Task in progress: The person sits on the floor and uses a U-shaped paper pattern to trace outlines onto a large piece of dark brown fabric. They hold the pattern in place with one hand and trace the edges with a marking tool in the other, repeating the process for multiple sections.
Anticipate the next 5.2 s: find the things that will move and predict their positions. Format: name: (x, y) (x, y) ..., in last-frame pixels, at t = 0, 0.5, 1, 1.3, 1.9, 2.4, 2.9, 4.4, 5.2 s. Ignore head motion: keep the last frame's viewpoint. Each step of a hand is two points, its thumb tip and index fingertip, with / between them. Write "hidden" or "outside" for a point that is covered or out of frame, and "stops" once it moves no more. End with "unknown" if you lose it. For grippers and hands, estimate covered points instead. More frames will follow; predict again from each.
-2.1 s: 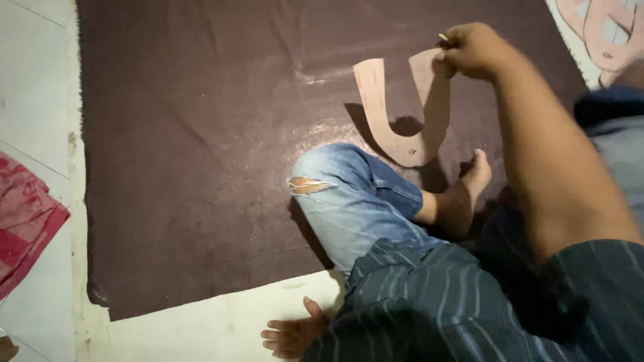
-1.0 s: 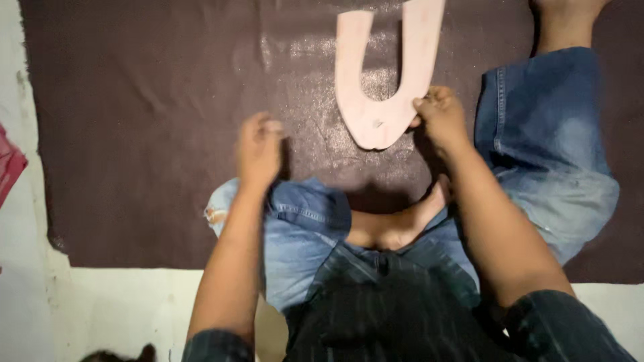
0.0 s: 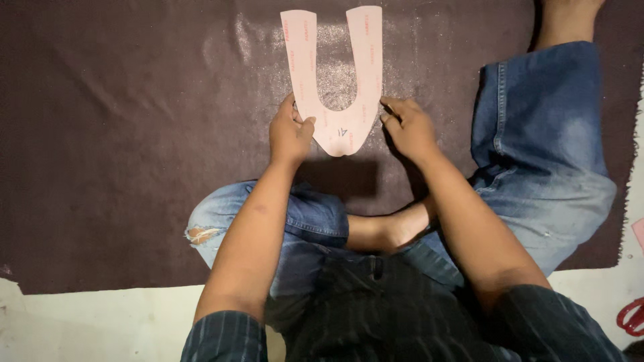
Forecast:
left hand: (311, 121)/(298, 92) (310, 120)/(298, 95) (298, 114)/(299, 97) (298, 114)/(299, 95) (296, 117)/(295, 94) (297, 118)/(296, 97) (297, 117)/(297, 97) (296, 116)/(299, 96) (306, 121)/(296, 95)

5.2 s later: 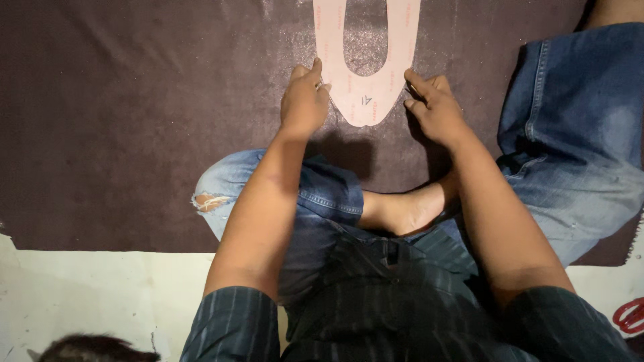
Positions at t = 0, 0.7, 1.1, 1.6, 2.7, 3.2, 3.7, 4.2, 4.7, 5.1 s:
pink U-shaped paper pattern: (365, 90) (365, 90) (363, 91) (365, 90) (365, 89) (363, 91) (364, 90) (377, 92) (348, 53) (346, 49)
thin gold marking pen: (414, 90) (414, 89) (413, 87) (413, 89) (413, 88) (412, 89) (404, 93) (352, 57) (334, 93) (331, 84)
left hand: (327, 89)/(318, 60) (329, 93)/(315, 58) (328, 94)/(315, 59) (317, 83)/(316, 55) (333, 97)/(322, 59) (335, 99)/(325, 55) (334, 98)/(332, 59) (373, 123)/(359, 100) (391, 126)/(379, 125) (393, 122)/(379, 132)
right hand: (409, 104)/(409, 74) (406, 103)/(415, 70) (405, 103)/(412, 70) (404, 106)/(412, 69) (403, 104)/(413, 66) (403, 106)/(413, 71) (402, 106)/(408, 71) (365, 58)/(364, 52) (336, 98)/(336, 93) (336, 92)/(336, 84)

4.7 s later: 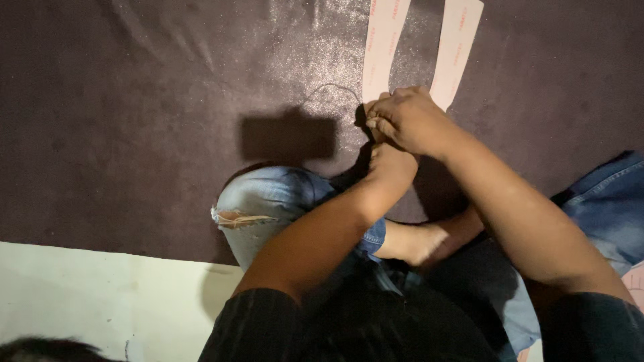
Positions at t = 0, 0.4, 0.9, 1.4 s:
pink U-shaped paper pattern: (378, 72) (378, 69) (378, 58) (382, 31)
left hand: (410, 153)/(396, 149) (413, 149)/(396, 156) (402, 146)/(386, 141) (407, 137)/(398, 128)
right hand: (375, 125)/(374, 119) (374, 117)/(375, 109) (374, 99)/(376, 97) (373, 74)/(377, 71)

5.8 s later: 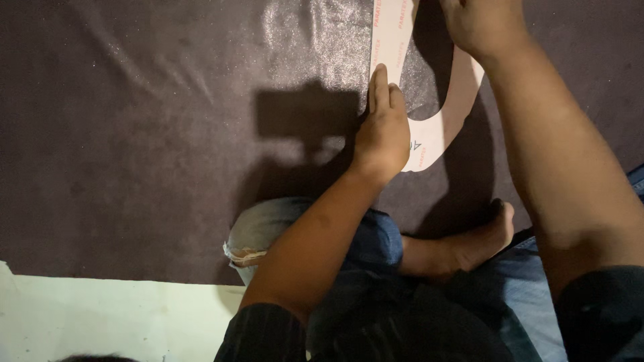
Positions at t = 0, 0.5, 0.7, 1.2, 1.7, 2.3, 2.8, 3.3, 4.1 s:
thin gold marking pen: hidden hidden (424, 16) (408, 74) (407, 103) (411, 110) (443, 107) (475, 104) (429, 120)
left hand: (392, 120)/(391, 87) (394, 118)/(394, 90) (394, 117)/(393, 89) (396, 112)/(393, 81) (384, 110)/(395, 86) (391, 116)/(394, 91) (390, 116)/(393, 90) (392, 118)/(395, 89) (393, 119)/(389, 71)

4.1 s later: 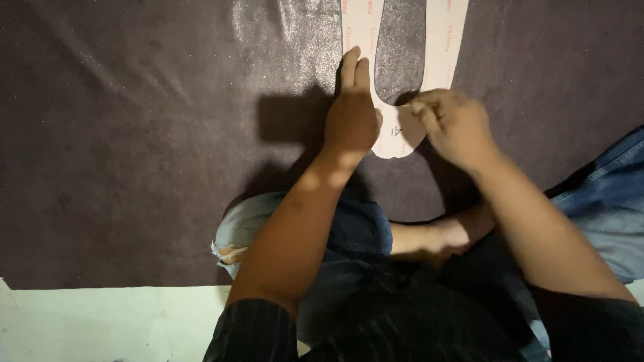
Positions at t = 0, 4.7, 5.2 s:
thin gold marking pen: (406, 106) hidden (467, 50)

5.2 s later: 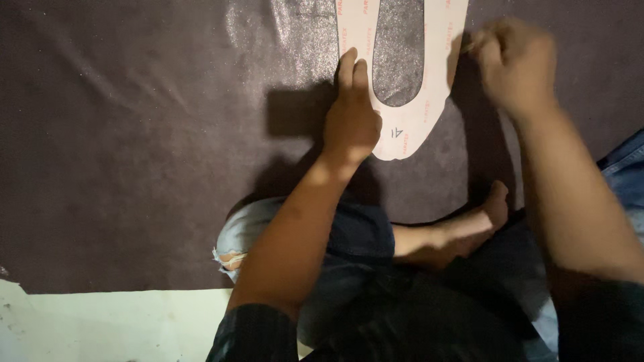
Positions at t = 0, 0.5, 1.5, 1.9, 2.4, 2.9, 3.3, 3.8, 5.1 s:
thin gold marking pen: (469, 46) (458, 86) hidden hidden hidden hidden (417, 162) (397, 166) (407, 163)
left hand: (368, 106)/(361, 60) (369, 101)/(362, 57) (383, 144)/(360, 75) (380, 143)/(362, 71) (380, 145)/(361, 73) (382, 145)/(362, 72) (383, 145)/(363, 72) (383, 145)/(363, 73) (370, 125)/(367, 75)
right hand: (495, 36)/(483, 40) (468, 89)/(467, 89) (450, 127)/(446, 125) (448, 129)/(441, 127) (433, 155)/(428, 153) (440, 143)/(434, 143) (421, 161)/(418, 159) (405, 169)/(401, 163) (421, 163)/(418, 158)

